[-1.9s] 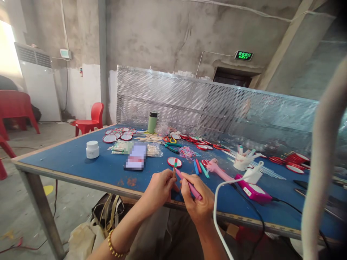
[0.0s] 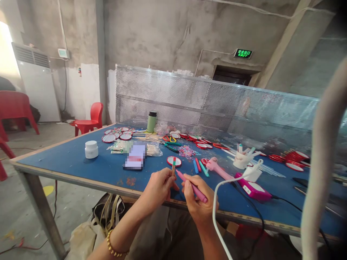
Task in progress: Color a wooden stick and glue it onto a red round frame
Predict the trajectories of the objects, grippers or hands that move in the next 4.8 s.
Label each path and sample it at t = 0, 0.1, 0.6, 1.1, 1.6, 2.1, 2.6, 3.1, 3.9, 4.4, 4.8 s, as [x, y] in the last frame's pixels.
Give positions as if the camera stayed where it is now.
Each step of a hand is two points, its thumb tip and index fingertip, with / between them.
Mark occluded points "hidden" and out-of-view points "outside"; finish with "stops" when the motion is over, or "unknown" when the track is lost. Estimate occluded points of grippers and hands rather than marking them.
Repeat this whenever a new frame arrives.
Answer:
right hand: [188, 184]/[183, 180] [185, 184]/[181, 185] [185, 182]/[182, 189] [185, 181]/[180, 184] [185, 181]/[181, 187] [185, 183]/[182, 188] [186, 182]/[181, 183] [188, 182]/[184, 178] [185, 182]/[179, 181] [185, 183]/[180, 177] [185, 182]/[180, 178]

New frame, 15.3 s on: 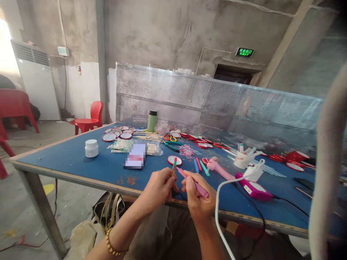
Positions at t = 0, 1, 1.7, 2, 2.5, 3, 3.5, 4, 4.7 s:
right hand: [188, 179]/[183, 175] [194, 182]/[189, 176] [194, 182]/[190, 175] [194, 182]/[189, 176] stops

